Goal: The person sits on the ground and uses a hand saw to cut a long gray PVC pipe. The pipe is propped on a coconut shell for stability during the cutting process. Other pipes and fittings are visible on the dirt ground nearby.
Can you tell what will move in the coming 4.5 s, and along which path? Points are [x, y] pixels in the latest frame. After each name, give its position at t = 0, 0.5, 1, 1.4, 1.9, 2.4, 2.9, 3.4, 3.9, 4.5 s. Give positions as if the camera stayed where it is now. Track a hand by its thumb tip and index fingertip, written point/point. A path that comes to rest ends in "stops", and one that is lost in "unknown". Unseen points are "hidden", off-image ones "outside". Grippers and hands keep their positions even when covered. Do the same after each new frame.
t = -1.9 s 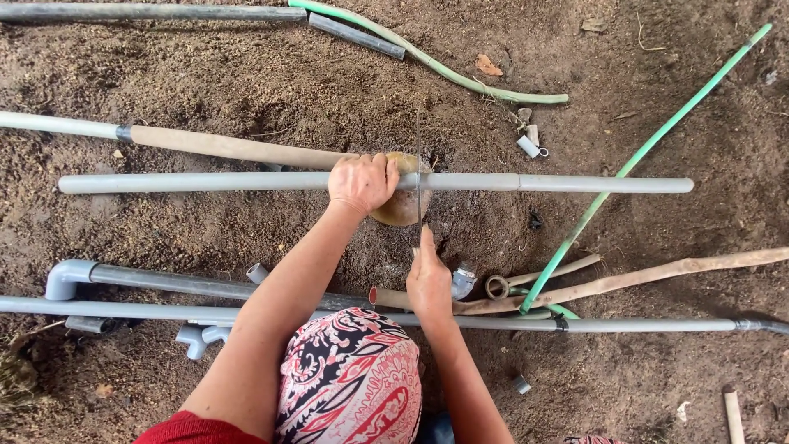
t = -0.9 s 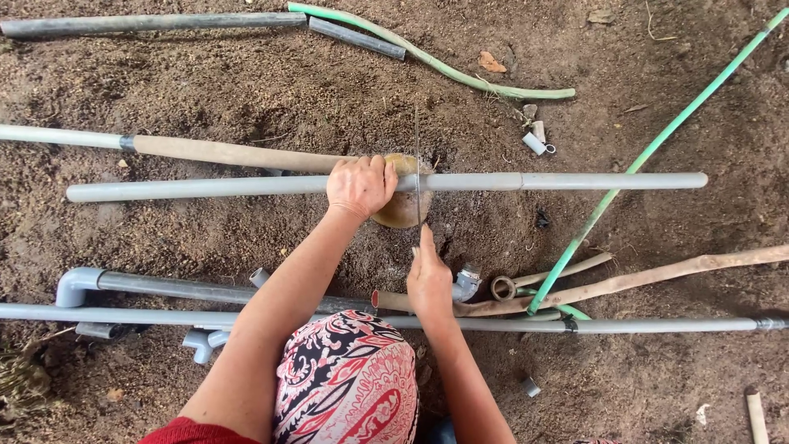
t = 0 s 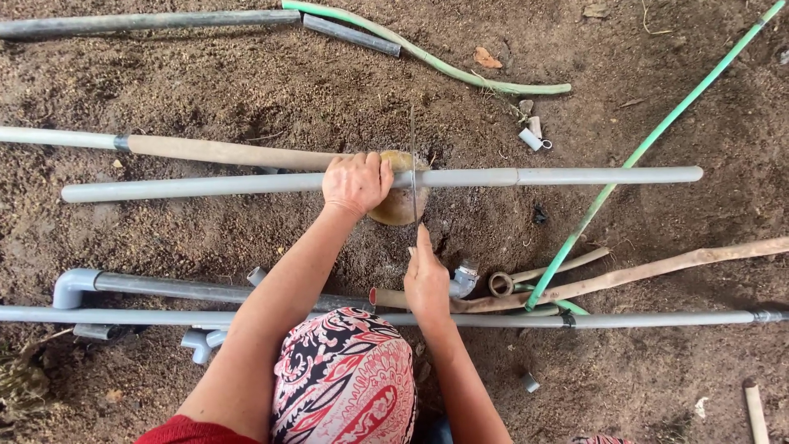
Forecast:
thin hand saw blade: [414, 178] [412, 179] [414, 193] [413, 193] [415, 195] [414, 181] [415, 175] [413, 183] [412, 193] [414, 190]

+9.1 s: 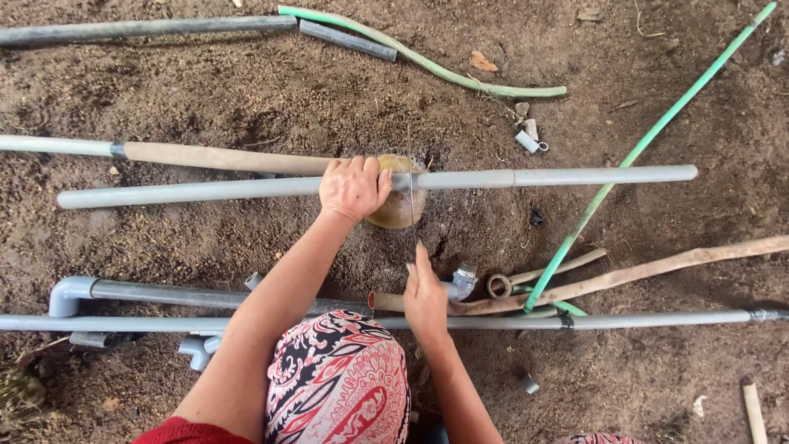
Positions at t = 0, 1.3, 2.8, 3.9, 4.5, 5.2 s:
right hand: [412, 270]/[418, 245] [413, 257]/[417, 232] [412, 273]/[415, 245] [411, 255]/[418, 230] [412, 275]/[418, 247] [409, 252]/[416, 224]

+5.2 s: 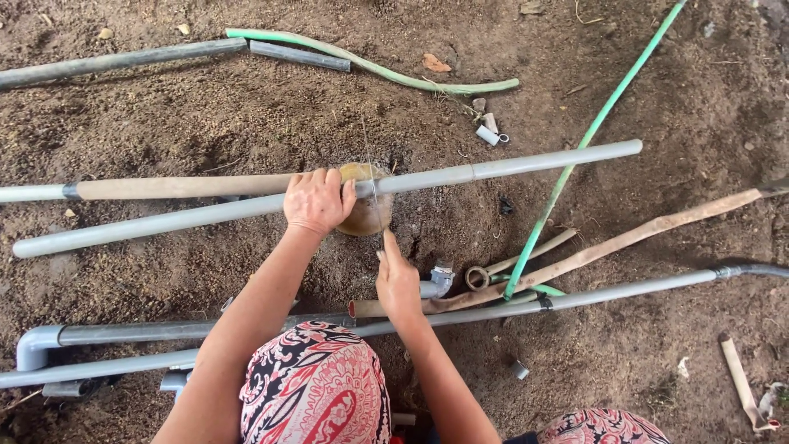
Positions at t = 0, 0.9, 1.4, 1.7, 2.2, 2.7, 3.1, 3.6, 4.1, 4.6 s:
thin hand saw blade: [375, 187] [376, 198] [378, 209] [374, 189] [377, 207] [378, 208] [378, 215] [383, 222] [375, 184] [375, 183]
right hand: [382, 256]/[387, 228] [385, 266]/[386, 239] [388, 278]/[389, 250] [385, 260]/[387, 233] [386, 276]/[387, 250] [386, 279]/[387, 251] [383, 283]/[387, 255] [393, 296]/[395, 267] [385, 258]/[386, 231] [385, 254]/[386, 228]

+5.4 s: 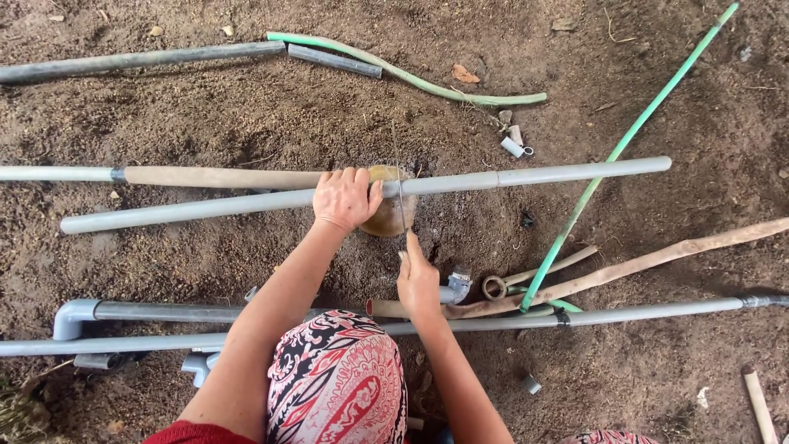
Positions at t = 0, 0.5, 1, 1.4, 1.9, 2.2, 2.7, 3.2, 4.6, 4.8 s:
thin hand saw blade: [401, 187] [402, 201] [403, 211] [402, 208] [403, 191] [401, 210] [401, 198] [401, 182] [401, 186] [403, 201]
right hand: [403, 257]/[408, 231] [409, 267]/[410, 241] [406, 277]/[412, 251] [409, 274]/[411, 248] [409, 261]/[411, 238] [409, 278]/[413, 251] [409, 269]/[411, 245] [408, 253]/[408, 225] [410, 256]/[409, 228] [408, 269]/[412, 242]

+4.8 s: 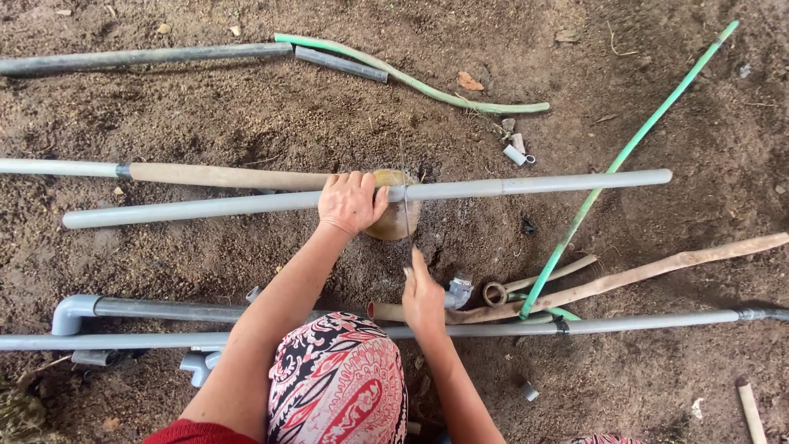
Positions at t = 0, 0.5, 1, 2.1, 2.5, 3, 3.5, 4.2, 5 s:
long gray PVC pipe: [369, 195] [367, 198] [369, 196] [367, 194] [367, 197] [363, 194] [355, 182] [373, 167] [379, 193]
thin hand saw blade: [406, 203] [405, 212] [407, 215] [402, 184] [405, 194] [408, 225] [400, 210] [403, 207] [417, 216]
left hand: [384, 188]/[366, 187] [383, 190]/[365, 188] [384, 188]/[366, 188] [381, 190]/[364, 186] [383, 192]/[366, 188] [384, 189]/[367, 185] [361, 182]/[339, 189] [372, 164]/[350, 163] [377, 175]/[367, 186]
right hand: [409, 271]/[413, 245] [409, 279]/[410, 253] [409, 283]/[415, 257] [406, 251]/[411, 227] [411, 263]/[412, 240] [409, 297]/[416, 270] [414, 286]/[415, 256] [406, 282]/[410, 256] [419, 287]/[424, 258]

